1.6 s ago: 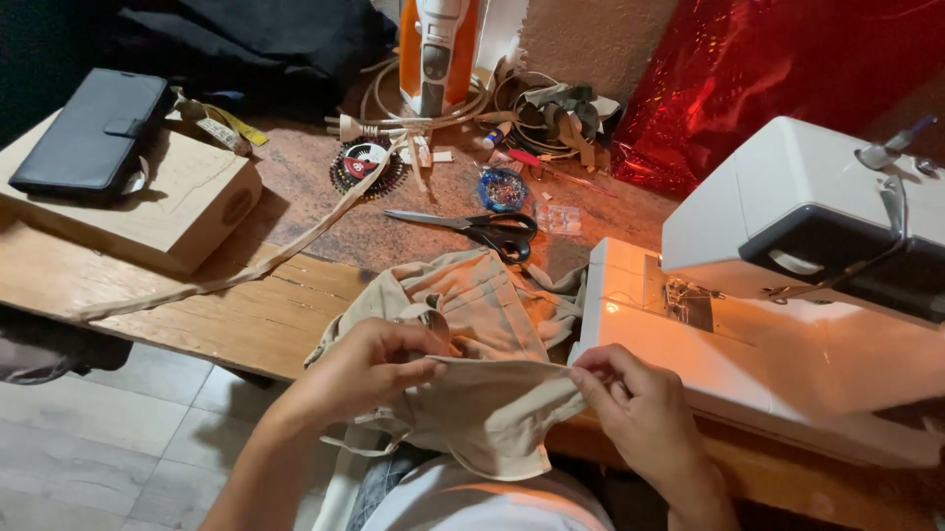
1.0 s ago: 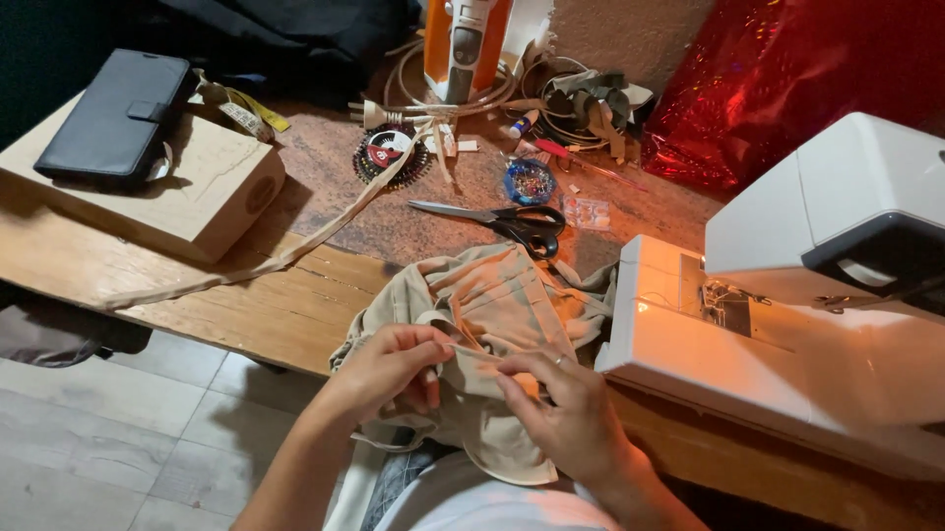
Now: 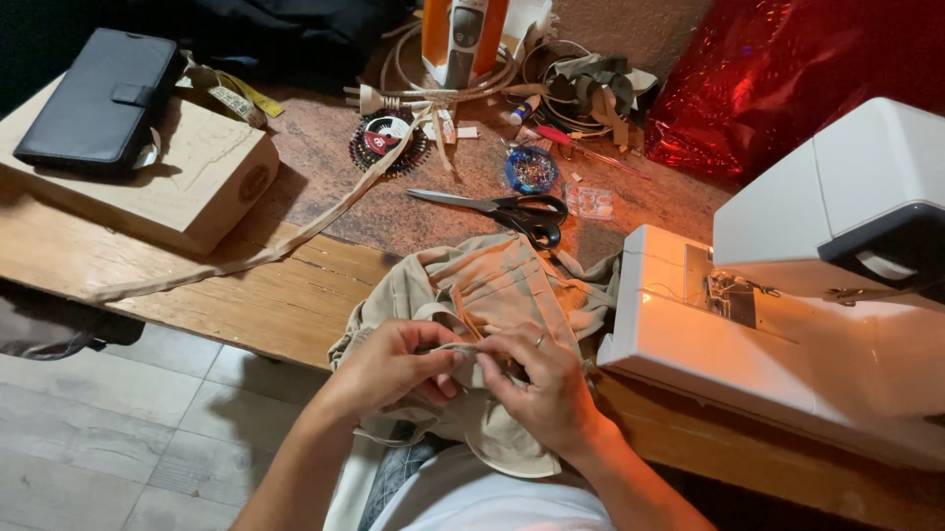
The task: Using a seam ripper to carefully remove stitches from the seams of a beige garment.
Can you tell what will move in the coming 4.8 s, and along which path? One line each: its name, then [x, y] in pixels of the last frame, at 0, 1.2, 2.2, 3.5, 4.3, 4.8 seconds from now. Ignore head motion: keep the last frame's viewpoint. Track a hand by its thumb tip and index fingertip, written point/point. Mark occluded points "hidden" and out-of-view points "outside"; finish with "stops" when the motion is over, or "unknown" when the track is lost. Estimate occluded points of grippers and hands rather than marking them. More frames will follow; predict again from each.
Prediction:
beige garment: [472, 332] [462, 333] [456, 348] [459, 372] [468, 364] [458, 293]
small dark thread snips (seam ripper): hidden [516, 369] [506, 434] [630, 365] [635, 369] [720, 362]
left hand: [459, 355]/[468, 358] [465, 361]/[470, 365] [380, 328]/[376, 330] [190, 253]/[234, 268] [339, 360]/[315, 363] [326, 145]/[321, 115]
right hand: [479, 358]/[480, 346] [488, 366]/[488, 367] [469, 444]/[464, 435] [584, 353]/[582, 354] [588, 357]/[589, 352] [674, 332]/[678, 330]

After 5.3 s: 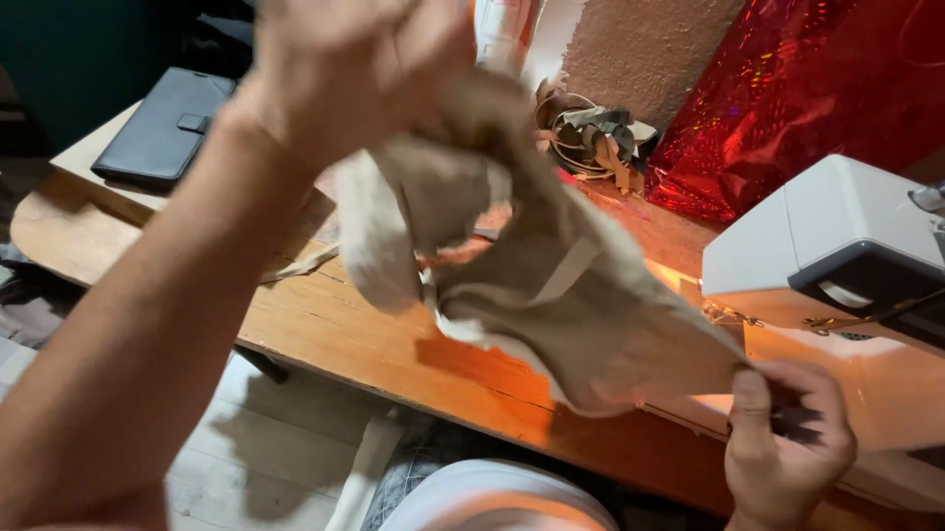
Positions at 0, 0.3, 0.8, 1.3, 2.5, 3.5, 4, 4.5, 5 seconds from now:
beige garment: [539, 265] [495, 320] [493, 317] [482, 323] [483, 312] [482, 310] stops
small dark thread snips (seam ripper): [791, 423] [717, 443] [619, 385] [552, 366] hidden [546, 448] [560, 449] [541, 454] [534, 432]
right hand: [744, 371]/[754, 372] [668, 429]/[671, 426] [599, 398]/[617, 381] [552, 374]/[538, 344] [519, 427]/[521, 405] [535, 449]/[535, 431] [541, 454]/[545, 434] [546, 432]/[506, 448] [533, 407]/[516, 433]

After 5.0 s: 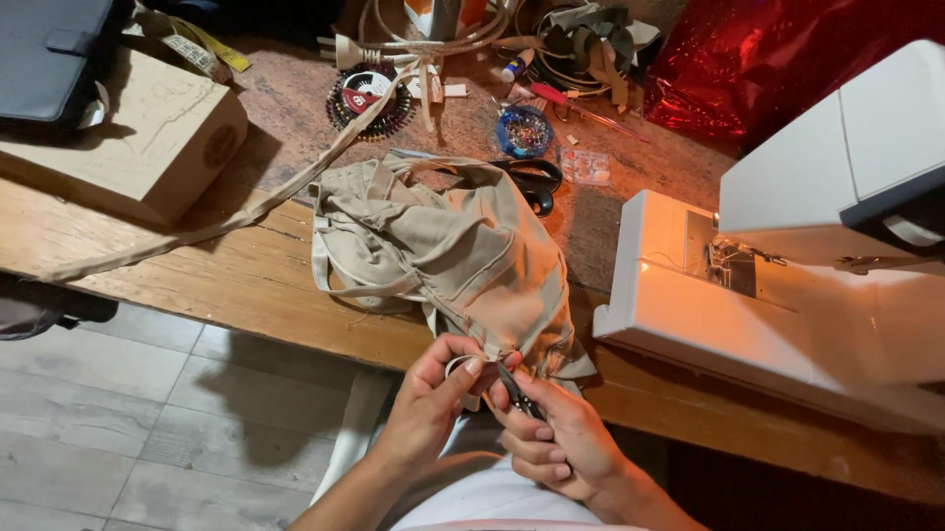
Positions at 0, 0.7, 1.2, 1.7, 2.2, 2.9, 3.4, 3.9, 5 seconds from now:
small dark thread snips (seam ripper): [520, 397] [518, 395] [519, 394] [520, 396] [521, 398] [570, 358] [564, 360] [555, 370] [537, 403]
left hand: [476, 361]/[480, 363] [475, 362]/[480, 364] [478, 363]/[481, 365] [478, 363]/[483, 368] [473, 353]/[474, 358] [500, 378]/[505, 372] [496, 373]/[492, 371] [488, 370]/[490, 370] [492, 364]/[486, 371]
right hand: [518, 369]/[500, 399] [515, 369]/[499, 397] [516, 367]/[498, 393] [515, 366]/[498, 393] [521, 367]/[501, 398] [527, 362]/[553, 364] [517, 372]/[553, 368] [514, 370]/[545, 367] [529, 364]/[505, 403]

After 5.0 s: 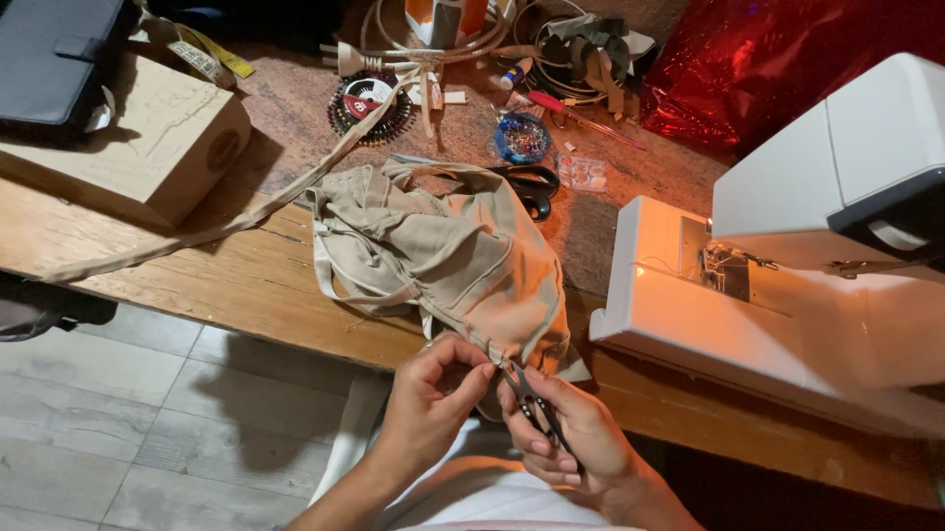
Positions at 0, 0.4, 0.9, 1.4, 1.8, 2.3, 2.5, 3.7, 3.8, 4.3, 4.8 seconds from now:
right hand: [528, 368]/[504, 407] [526, 366]/[505, 403] [522, 368]/[503, 404] [520, 368]/[504, 402] [519, 369]/[502, 402] [510, 369]/[505, 404] [514, 369]/[505, 404] [503, 375]/[503, 410] [502, 376]/[502, 411] [494, 387]/[505, 412] [492, 389]/[510, 412]

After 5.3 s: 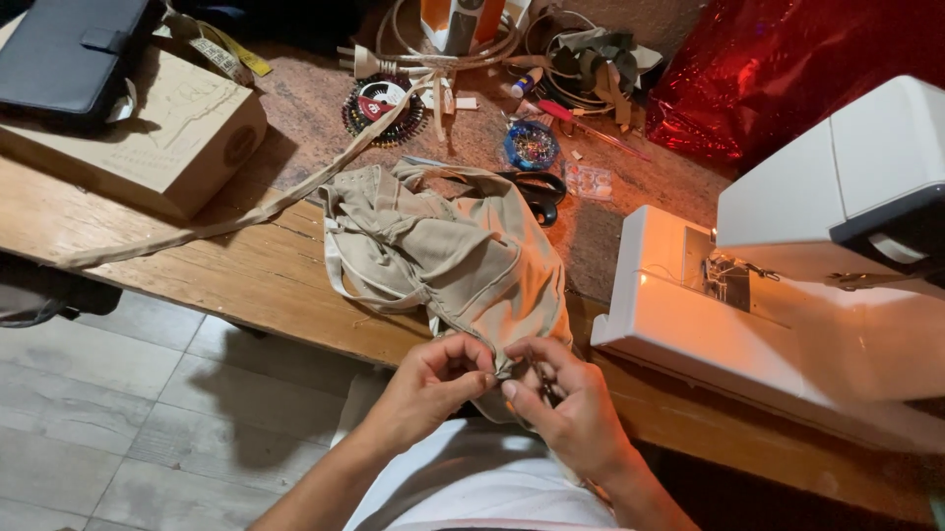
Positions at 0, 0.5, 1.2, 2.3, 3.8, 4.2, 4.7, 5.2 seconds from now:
small dark thread snips (seam ripper): [548, 391] [533, 390] [530, 388] [526, 427] [525, 428] [526, 425] [530, 390] [519, 381]
right hand: [508, 384]/[509, 360] [503, 386]/[506, 368] [502, 383]/[510, 369] [512, 385]/[498, 426] [506, 389]/[502, 427] [507, 385]/[504, 425] [518, 388]/[512, 395] [496, 380]/[504, 364]

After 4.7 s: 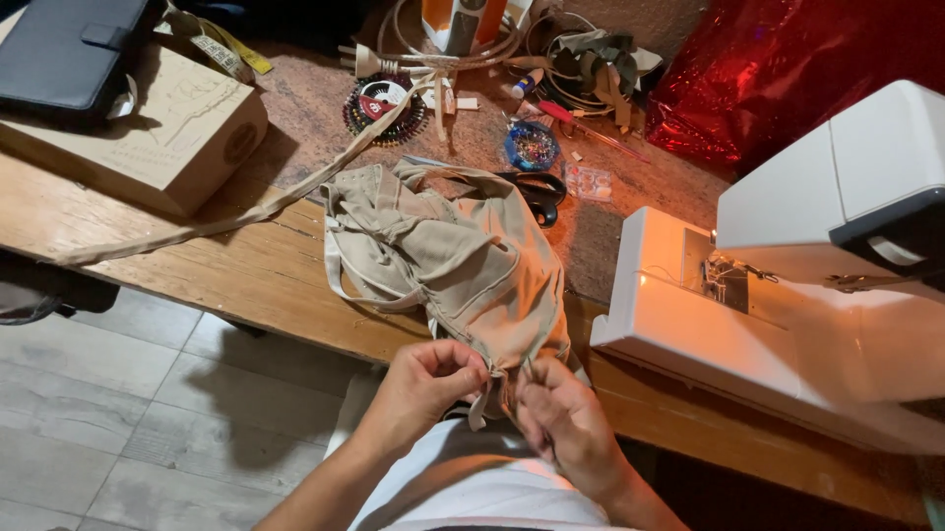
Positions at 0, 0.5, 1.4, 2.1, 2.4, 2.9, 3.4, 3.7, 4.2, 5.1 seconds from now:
small dark thread snips (seam ripper): [532, 391] [520, 382] [520, 381] [558, 386] [529, 422] [525, 414] [522, 410] [522, 413] stops
left hand: [487, 371]/[485, 377] [485, 373]/[481, 379] [480, 377]/[477, 395] [490, 379]/[486, 393] [491, 379]/[485, 398] [490, 382]/[491, 399] [486, 384]/[489, 391] stops
right hand: [520, 389]/[514, 396] [498, 381]/[506, 365] [500, 383]/[506, 364] [529, 380]/[526, 381] [520, 391]/[510, 433] [519, 384]/[504, 427] stops

